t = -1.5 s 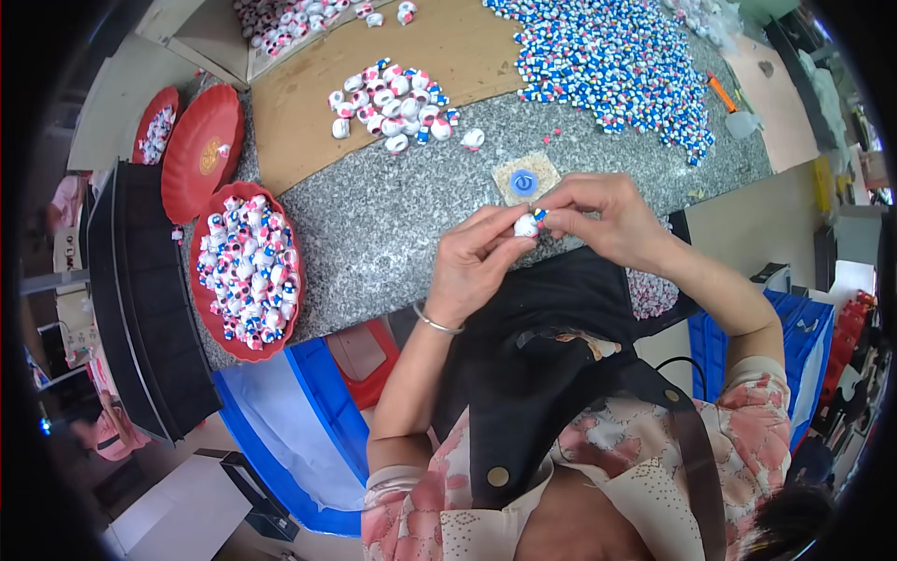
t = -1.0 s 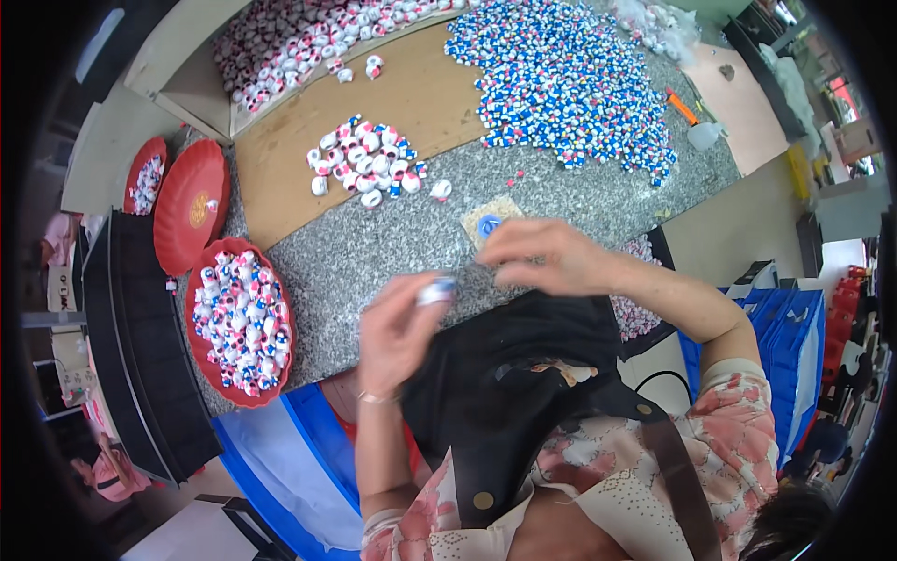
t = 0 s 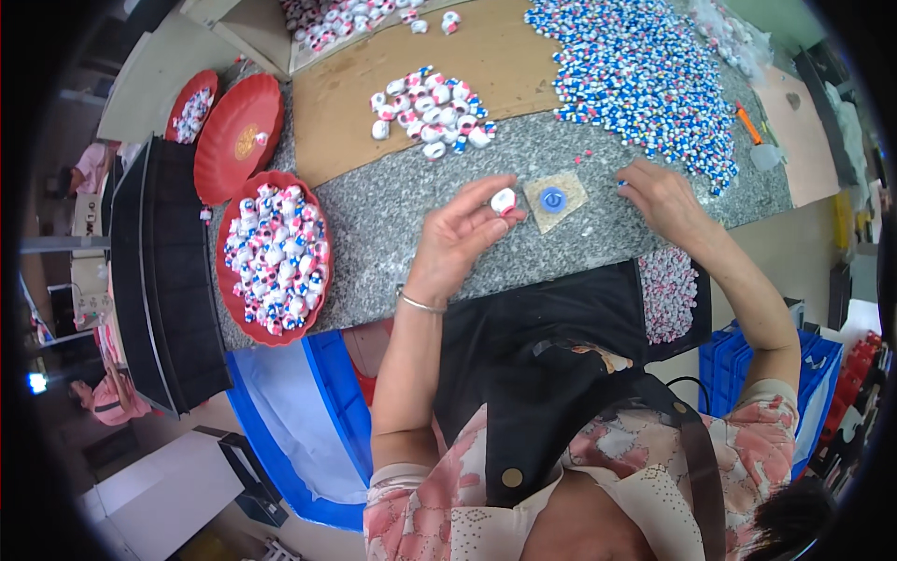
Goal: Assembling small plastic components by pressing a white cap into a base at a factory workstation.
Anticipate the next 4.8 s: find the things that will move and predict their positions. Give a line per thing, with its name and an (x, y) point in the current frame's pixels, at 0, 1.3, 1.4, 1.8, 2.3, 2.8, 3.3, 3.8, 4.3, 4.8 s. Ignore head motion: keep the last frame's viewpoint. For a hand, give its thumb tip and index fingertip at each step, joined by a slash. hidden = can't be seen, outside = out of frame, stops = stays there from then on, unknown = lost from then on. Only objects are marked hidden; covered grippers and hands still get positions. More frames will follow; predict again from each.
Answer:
white toy head: (503, 202) (499, 233) (504, 226) (521, 222) (542, 227) (524, 241) (513, 235) (518, 242) (514, 229) (215, 95)
blue toy body: (622, 184) (551, 199) (552, 194) (549, 204) (551, 219) (538, 243) (527, 234) (527, 241) hidden hidden
left hand: (505, 224)/(509, 181) (509, 249)/(506, 211) (515, 244)/(505, 208) (527, 236)/(517, 208) (540, 237)/(543, 209) (524, 258)/(525, 223) (517, 250)/(512, 221) (522, 253)/(517, 223) (525, 242)/(511, 213) (223, 100)/(217, 95)
right hand: (627, 191)/(624, 180) (570, 208)/(566, 201) (564, 198)/(560, 192) (559, 206)/(553, 200) (557, 222)/(548, 222) (549, 245)/(536, 229) (533, 238)/(522, 227) (537, 247)/(530, 235) (517, 199)/(525, 194) (636, 178)/(636, 184)

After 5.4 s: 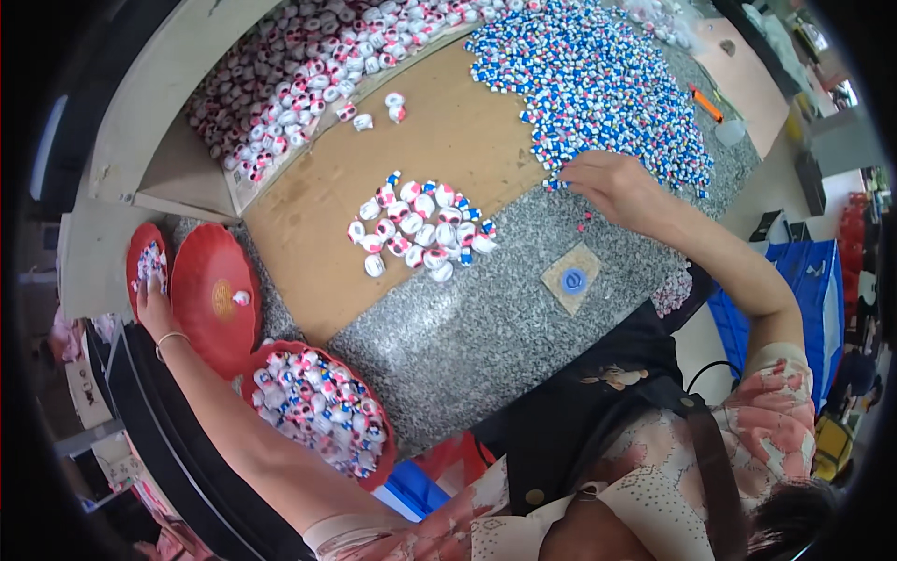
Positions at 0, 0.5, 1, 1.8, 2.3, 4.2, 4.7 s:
white toy head: hidden hidden (460, 288) (528, 324) (542, 308) hidden hidden
blue toy body: hidden hidden (623, 247) (570, 271) (578, 272) hidden hidden
white toy head: hidden hidden hidden (466, 304) (466, 304) (528, 320) (533, 347)
left hand: (155, 270)/(155, 264) (442, 290)/(426, 282) (467, 304)/(449, 268) (538, 339)/(522, 305) (551, 318)/(535, 298) (532, 324)/(522, 298) (538, 351)/(524, 316)
right hand: (583, 191)/(575, 181) (574, 197)/(562, 187) (630, 249)/(623, 245) (592, 270)/(585, 268) (590, 272)/(581, 267) (626, 256)/(616, 247) (595, 270)/(589, 268)

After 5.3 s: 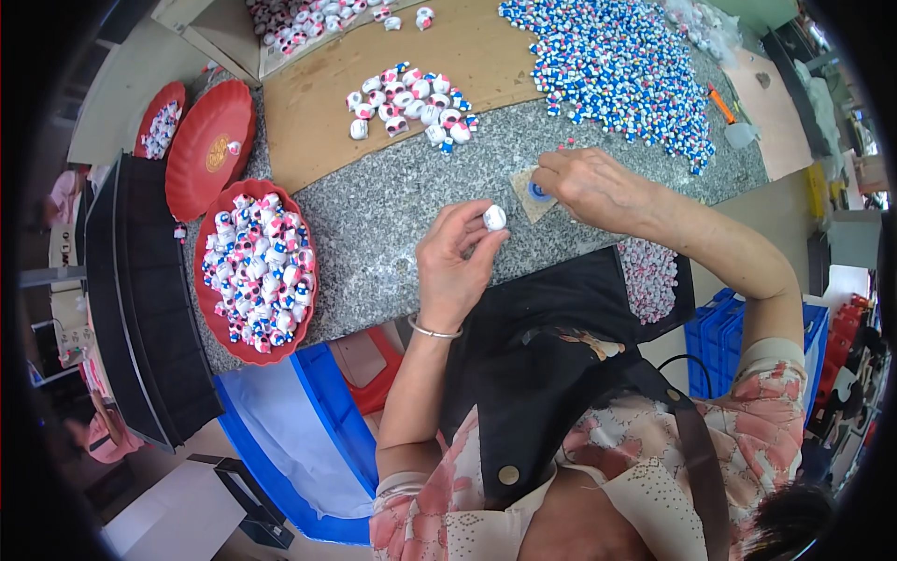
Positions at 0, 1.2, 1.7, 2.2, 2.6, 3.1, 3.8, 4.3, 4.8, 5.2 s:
white toy head: (493, 217) (451, 239) hidden hidden hidden hidden hidden hidden hidden hidden
white toy head: hidden hidden hidden (430, 141) (426, 127) (486, 224) (479, 225) (466, 233) (473, 215) (503, 215)
blue toy body: hidden hidden hidden hidden hidden hidden hidden (598, 165) (572, 174) (546, 184)
left hand: (503, 234)/(491, 204) (450, 250)/(457, 229) (405, 170)/(395, 155) (437, 156)/(429, 146) (434, 137)/(423, 121) (488, 239)/(482, 201) (480, 241)/(471, 205) (472, 248)/(459, 215) (483, 234)/(467, 199) (512, 230)/(498, 204)
right hand: (562, 190)/(554, 186) (547, 195)/(539, 188) (590, 127)/(570, 117) (610, 168)/(595, 158) (606, 161)/(596, 153) (611, 154)/(602, 146) (615, 187)/(602, 175) (607, 171)/(600, 167) (563, 192)/(560, 189) (555, 193)/(549, 183)

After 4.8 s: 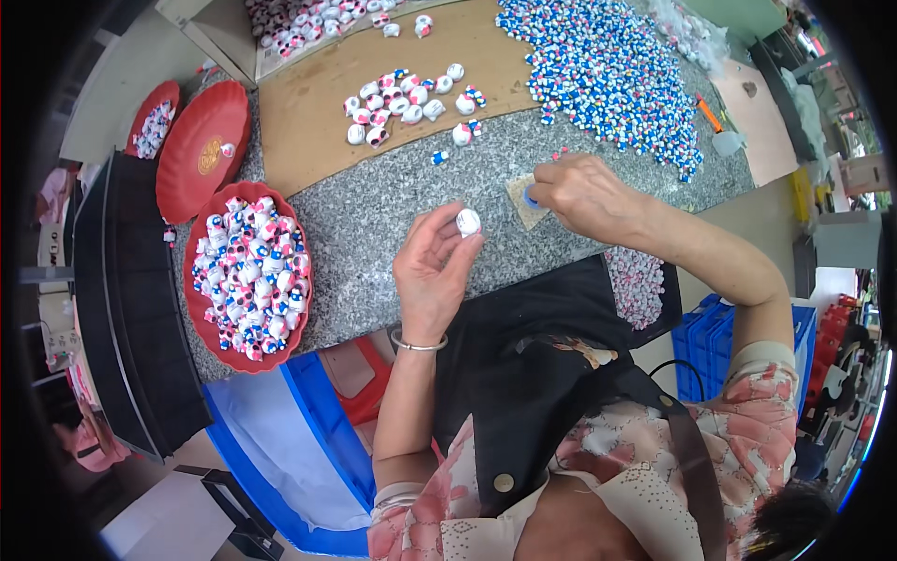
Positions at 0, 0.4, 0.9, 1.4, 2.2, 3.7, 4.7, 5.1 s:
white toy head: (468, 222) (497, 222) (529, 245) (398, 244) hidden hidden hidden hidden
blue toy body: (564, 182) (540, 191) (548, 241) (414, 236) hidden hidden hidden hidden
white toy head: (461, 135) (461, 135) (461, 135) (461, 135) (470, 127) (529, 219) hidden hidden
blue toy body: hidden hidden hidden hidden (594, 187) (541, 208) hidden hidden
blue toy body: (440, 157) (440, 157) (440, 157) (440, 157) (440, 157) (440, 157) (440, 157) (467, 145)
left hand: (478, 240)/(463, 206) (506, 237)/(493, 210) (531, 253)/(538, 226) (401, 250)/(404, 230) (467, 144)/(464, 119) (524, 233)/(521, 204) (271, 281)/(235, 249) (464, 161)/(460, 145)
right hand: (556, 199)/(553, 196) (549, 200)/(543, 190) (557, 242)/(546, 231) (532, 182)/(516, 171) (598, 193)/(596, 184) (550, 209)/(538, 208) (563, 129)/(557, 121) (569, 126)/(553, 119)

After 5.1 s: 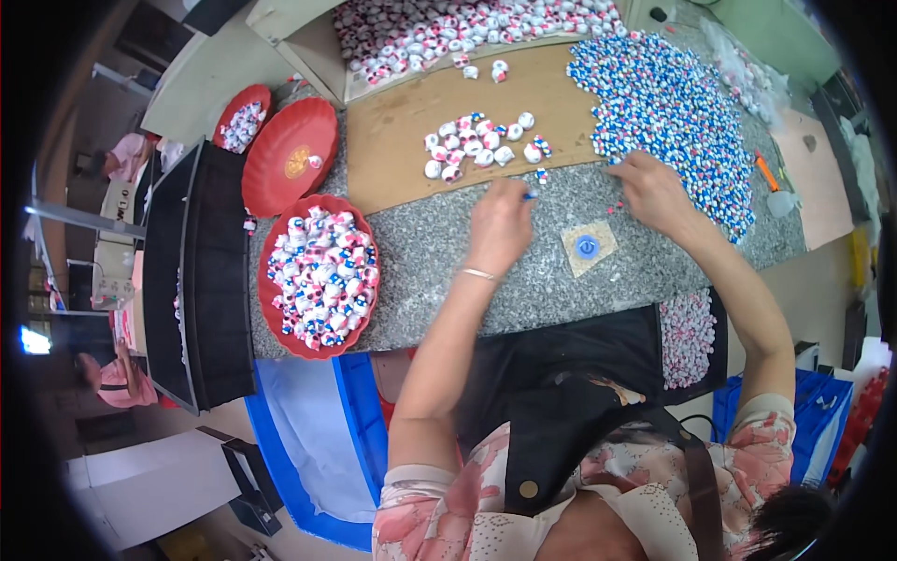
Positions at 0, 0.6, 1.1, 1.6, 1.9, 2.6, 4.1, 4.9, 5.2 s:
white toy head: (451, 173) (459, 183) (512, 281) (545, 266) (579, 276) (559, 280) hidden hidden hidden
blue toy body: hidden hidden hidden (585, 243) (587, 267) (569, 275) hidden hidden hidden
blue toy body: (531, 194) (558, 189) (558, 189) (558, 189) (558, 189) (558, 189) (551, 187) (633, 249) (591, 245)
left hand: (529, 206)/(526, 192) (468, 194)/(456, 177) (513, 293)/(510, 254) (550, 282)/(542, 254) (574, 288)/(570, 260) (561, 286)/(575, 264) (499, 182)/(493, 169) (532, 290)/(530, 264) (530, 280)/(533, 247)
right hand: (629, 183)/(615, 174) (646, 250)/(641, 238) (604, 252)/(601, 250) (598, 252)/(594, 243) (593, 271)/(585, 270) (573, 280)/(567, 279) (565, 194)/(558, 187) (637, 256)/(633, 246) (604, 257)/(599, 248)

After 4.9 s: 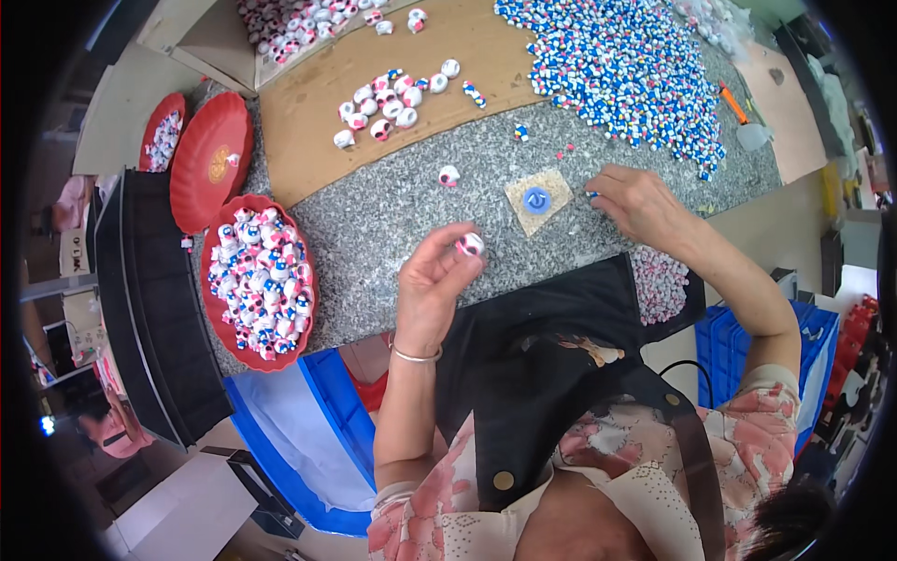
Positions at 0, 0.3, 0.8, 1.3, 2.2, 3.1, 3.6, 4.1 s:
white toy head: (471, 245) (480, 235) (495, 227) (535, 236) hidden hidden hidden hidden
blue toy body: (591, 195) (542, 198) (535, 198) (551, 230) hidden hidden hidden hidden
white toy head: (448, 175) (448, 175) (448, 175) (448, 175) (448, 175) (489, 242) (476, 239) (531, 240)
blue toy body: (521, 132) (521, 132) (521, 132) (521, 132) (530, 139) (574, 197) (561, 212) (544, 229)
left hand: (480, 257)/(473, 227) (475, 248)/(473, 209) (503, 247)/(492, 211) (532, 249)/(535, 217) (440, 211)/(433, 177) (500, 254)/(493, 219) (495, 252)/(481, 219) (533, 248)/(525, 214)
right hand: (598, 202)/(592, 190) (559, 208)/(551, 198) (559, 201)/(552, 197) (559, 236)/(549, 226) (544, 143)/(526, 135) (588, 198)/(582, 186) (560, 209)/(556, 205) (550, 228)/(542, 227)

